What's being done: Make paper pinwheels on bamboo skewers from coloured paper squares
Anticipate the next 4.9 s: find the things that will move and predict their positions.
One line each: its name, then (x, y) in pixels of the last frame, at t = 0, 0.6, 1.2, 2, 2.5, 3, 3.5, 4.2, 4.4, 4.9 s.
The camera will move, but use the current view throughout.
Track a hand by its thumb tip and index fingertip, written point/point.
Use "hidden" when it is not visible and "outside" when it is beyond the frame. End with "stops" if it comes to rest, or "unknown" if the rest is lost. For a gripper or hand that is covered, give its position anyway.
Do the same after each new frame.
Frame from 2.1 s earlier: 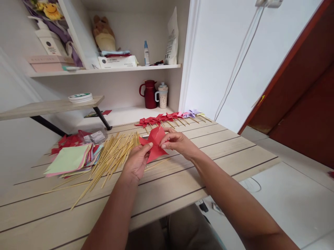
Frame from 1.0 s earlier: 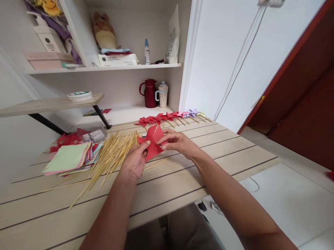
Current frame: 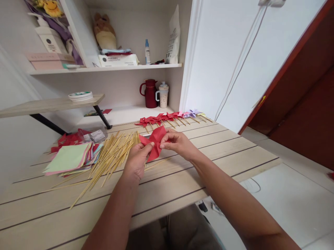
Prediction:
red paper pinwheel: (154, 142) (155, 142) (156, 142) (157, 141) (157, 142) (157, 136) (155, 141) (153, 141) (156, 141) (159, 139)
left hand: (156, 142)/(154, 146) (157, 143)/(153, 145) (159, 143)/(155, 145) (157, 144)/(155, 143) (158, 144)/(157, 143) (156, 137)/(153, 134) (158, 141)/(156, 140) (153, 141)/(153, 142) (156, 142)/(156, 144) (158, 139)/(141, 124)
right hand: (158, 147)/(162, 147) (158, 144)/(164, 146) (158, 145)/(164, 147) (159, 148)/(155, 142) (159, 147)/(157, 143) (160, 140)/(158, 134) (156, 144)/(156, 142) (154, 147)/(157, 129) (156, 146)/(156, 141) (159, 140)/(159, 139)

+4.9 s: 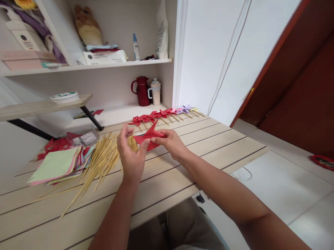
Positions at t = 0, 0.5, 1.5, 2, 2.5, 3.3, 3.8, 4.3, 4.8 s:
red paper pinwheel: (150, 138) (149, 136) (142, 141) (134, 139) (137, 137) (140, 138) (141, 140) (143, 140) (144, 140)
left hand: (148, 138)/(130, 123) (152, 139)/(147, 136) (140, 138)/(139, 139) (133, 137)/(132, 140) (136, 137)/(134, 138) (140, 137)/(137, 140) (142, 138)/(140, 139) (144, 138)/(142, 141) (143, 138)/(141, 142)
right hand: (150, 139)/(151, 138) (150, 140)/(149, 138) (150, 135)/(150, 134) (149, 136)/(150, 134) (143, 146)/(154, 144) (150, 138)/(150, 132) (149, 142)/(147, 139) (147, 142)/(150, 143) (154, 132)/(153, 135)

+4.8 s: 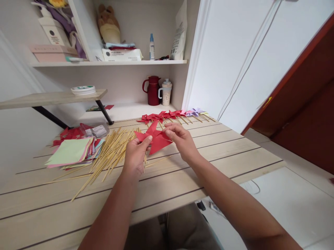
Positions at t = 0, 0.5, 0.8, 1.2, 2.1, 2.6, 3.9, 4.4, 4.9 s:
red paper pinwheel: (154, 138) (160, 145) (157, 142) (158, 142) (157, 140) stops
left hand: (154, 135)/(151, 139) (161, 142)/(159, 142) (156, 138)/(155, 138) (159, 139)/(159, 139) (160, 139)/(158, 140) (159, 139)/(155, 141) (159, 137)/(155, 136) stops
right hand: (165, 130)/(164, 133) (165, 140)/(165, 138) (167, 143)/(164, 135) (164, 148)/(161, 145) (161, 143)/(164, 145) (162, 140)/(167, 143) (162, 136)/(162, 123) (164, 135)/(167, 133) (162, 135)/(161, 135)

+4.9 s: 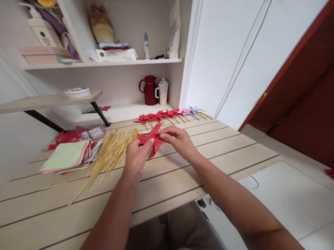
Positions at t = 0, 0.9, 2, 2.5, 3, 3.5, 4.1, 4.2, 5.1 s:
left hand: (155, 139)/(153, 138) (156, 138)/(154, 138) (151, 138)/(147, 140) (149, 138)/(146, 140) (155, 141)/(155, 141) (155, 142)/(153, 143) (153, 140)/(150, 143) (154, 140)/(150, 142) (153, 139)/(151, 139)
right hand: (159, 135)/(158, 136) (157, 137)/(159, 138) (161, 138)/(160, 135) (162, 137)/(160, 139) (158, 147)/(154, 143) (156, 146)/(158, 146) (155, 144)/(157, 143) (155, 144)/(159, 144) (158, 148)/(157, 145)

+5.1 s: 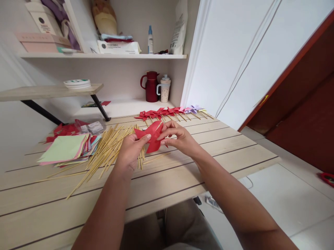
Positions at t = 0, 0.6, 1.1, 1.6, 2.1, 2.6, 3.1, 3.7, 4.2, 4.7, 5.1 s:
red paper pinwheel: (152, 135) (154, 136) (155, 137) (154, 137) (156, 135) (159, 140) (164, 133) (162, 133) (161, 135) (160, 137) (157, 135)
right hand: (160, 144)/(159, 141) (159, 141)/(161, 142) (161, 141)/(164, 143) (158, 141)/(164, 143) (156, 141)/(160, 119) (158, 143)/(161, 144) (160, 136)/(166, 138) (160, 136)/(164, 138) (159, 140)/(165, 141) (157, 141)/(161, 142) (160, 130)/(158, 134)

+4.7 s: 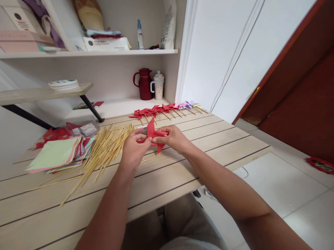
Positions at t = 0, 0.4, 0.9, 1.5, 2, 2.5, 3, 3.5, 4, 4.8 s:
red paper pinwheel: (154, 135) (151, 133) (150, 133) (147, 130) (149, 131) (149, 132) (150, 132) (153, 131) (152, 130) (148, 130)
left hand: (152, 138)/(152, 140) (147, 135)/(147, 136) (146, 135)/(146, 137) (144, 133)/(143, 135) (146, 134)/(146, 137) (146, 133)/(146, 135) (147, 133)/(146, 135) (150, 134)/(149, 135) (150, 130)/(151, 132) (147, 132)/(144, 134)
right hand: (151, 140)/(156, 140) (154, 128)/(152, 132) (162, 119)/(158, 118) (161, 123)/(165, 124) (153, 132)/(154, 129) (151, 134)/(151, 132) (151, 134)/(152, 131) (152, 133)/(153, 132) (151, 133)/(154, 133) (153, 129)/(154, 126)

